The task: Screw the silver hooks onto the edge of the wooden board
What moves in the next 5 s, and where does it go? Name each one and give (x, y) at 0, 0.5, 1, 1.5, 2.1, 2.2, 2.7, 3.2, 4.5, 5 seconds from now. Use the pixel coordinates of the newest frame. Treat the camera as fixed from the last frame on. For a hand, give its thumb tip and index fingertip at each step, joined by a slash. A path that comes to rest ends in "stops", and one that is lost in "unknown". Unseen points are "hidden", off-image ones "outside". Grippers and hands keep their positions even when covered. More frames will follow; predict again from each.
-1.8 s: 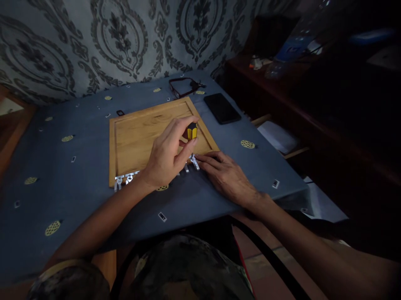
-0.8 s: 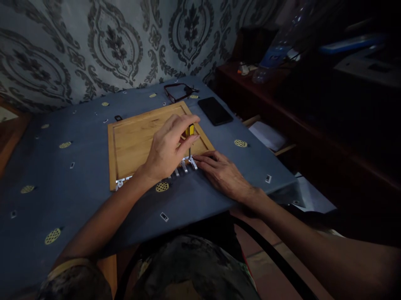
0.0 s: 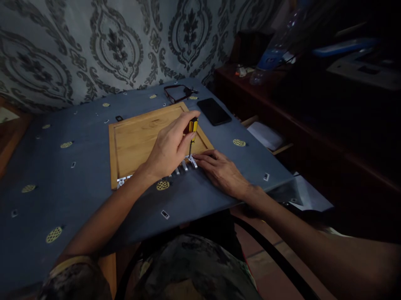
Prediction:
left hand: (190, 134)/(202, 117) (185, 131)/(199, 113) (188, 134)/(203, 117) (198, 136)/(202, 125) (194, 133)/(199, 123) (192, 132)/(202, 112) (197, 130)/(203, 122) (191, 126)/(201, 112) (191, 131)/(203, 118) (193, 129)/(203, 119)

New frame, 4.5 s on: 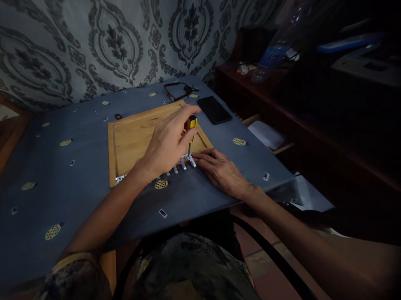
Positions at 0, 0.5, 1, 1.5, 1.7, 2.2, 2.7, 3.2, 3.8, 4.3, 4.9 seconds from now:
yellow and black screwdriver: (192, 129) (192, 130) (188, 129) (188, 131) (189, 131) (185, 132) (184, 134) (186, 131) (201, 131) (198, 126) (196, 129)
left hand: (190, 129)/(202, 116) (191, 127)/(202, 117) (188, 124)/(197, 115) (189, 127)/(198, 118) (190, 128)/(200, 119) (190, 128)/(195, 124) (192, 129)/(189, 119) (195, 131)/(191, 117) (202, 89)/(201, 115) (200, 87)/(199, 113) (197, 95)/(194, 124)

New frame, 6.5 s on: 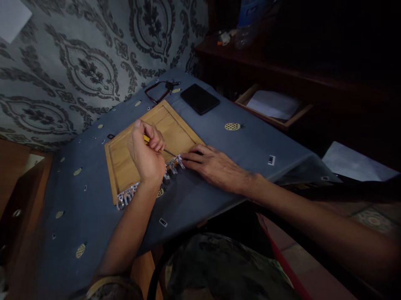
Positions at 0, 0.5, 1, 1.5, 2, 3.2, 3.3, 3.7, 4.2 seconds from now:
yellow and black screwdriver: (152, 142) (152, 143) (158, 144) (162, 145) (165, 146) (161, 146) (161, 146) (158, 145) (155, 144)
left hand: (139, 115)/(148, 138) (141, 116)/(149, 140) (147, 118)/(157, 136) (147, 109)/(152, 118) (156, 104)/(160, 116) (136, 112)/(158, 126) (137, 110)/(158, 124) (131, 103)/(155, 124) (128, 110)/(152, 126)

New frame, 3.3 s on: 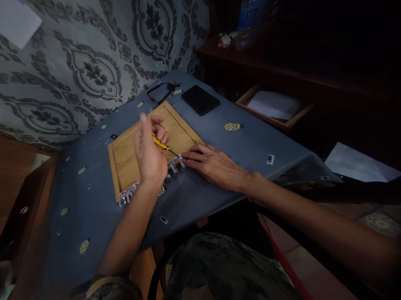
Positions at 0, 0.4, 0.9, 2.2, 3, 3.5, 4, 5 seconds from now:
yellow and black screwdriver: (162, 145) (159, 144) (156, 143) (161, 144) hidden hidden (170, 157) (166, 152)
left hand: (139, 111)/(159, 124) (134, 104)/(156, 124) (131, 111)/(154, 126) (149, 113)/(158, 122) (162, 113)/(164, 137) (169, 135)/(171, 134) (172, 137)/(169, 133) (167, 140)/(163, 139)

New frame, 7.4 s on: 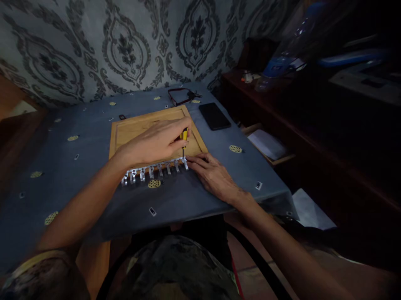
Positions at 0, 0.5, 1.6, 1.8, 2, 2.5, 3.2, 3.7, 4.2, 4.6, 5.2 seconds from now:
yellow and black screwdriver: (185, 137) (183, 147) (182, 147) (182, 147) (183, 148) (168, 128) (145, 133) stops
small metal screw: hidden hidden hidden hidden hidden hidden hidden hidden (108, 115) (128, 123) (179, 149)
left hand: (182, 142)/(183, 140) (183, 107)/(188, 130) (177, 101)/(180, 129) (181, 98)/(178, 127) (181, 100)/(179, 128) (162, 96)/(163, 115) (127, 115)/(125, 114) (111, 111)/(107, 109) (109, 106)/(109, 107) (128, 123)/(129, 125) (181, 149)/(177, 151)

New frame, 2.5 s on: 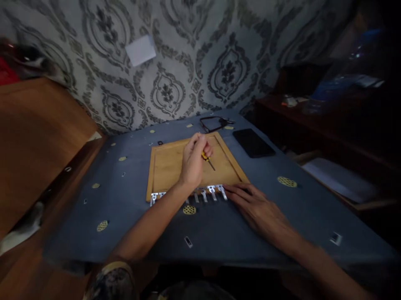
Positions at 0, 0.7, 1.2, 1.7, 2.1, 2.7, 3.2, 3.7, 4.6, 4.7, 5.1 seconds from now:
yellow and black screwdriver: (206, 158) (179, 158) stops
small metal screw: hidden hidden hidden (149, 141) (168, 151) (216, 178) (223, 183) (226, 185) stops
left hand: (202, 132)/(202, 148) (164, 142)/(162, 140) (150, 138)/(147, 136) (150, 135)/(150, 135) (170, 151)/(168, 153) (218, 178)/(213, 180) (223, 184)/(222, 185) (225, 186)/(223, 188) (228, 188)/(224, 189) stops

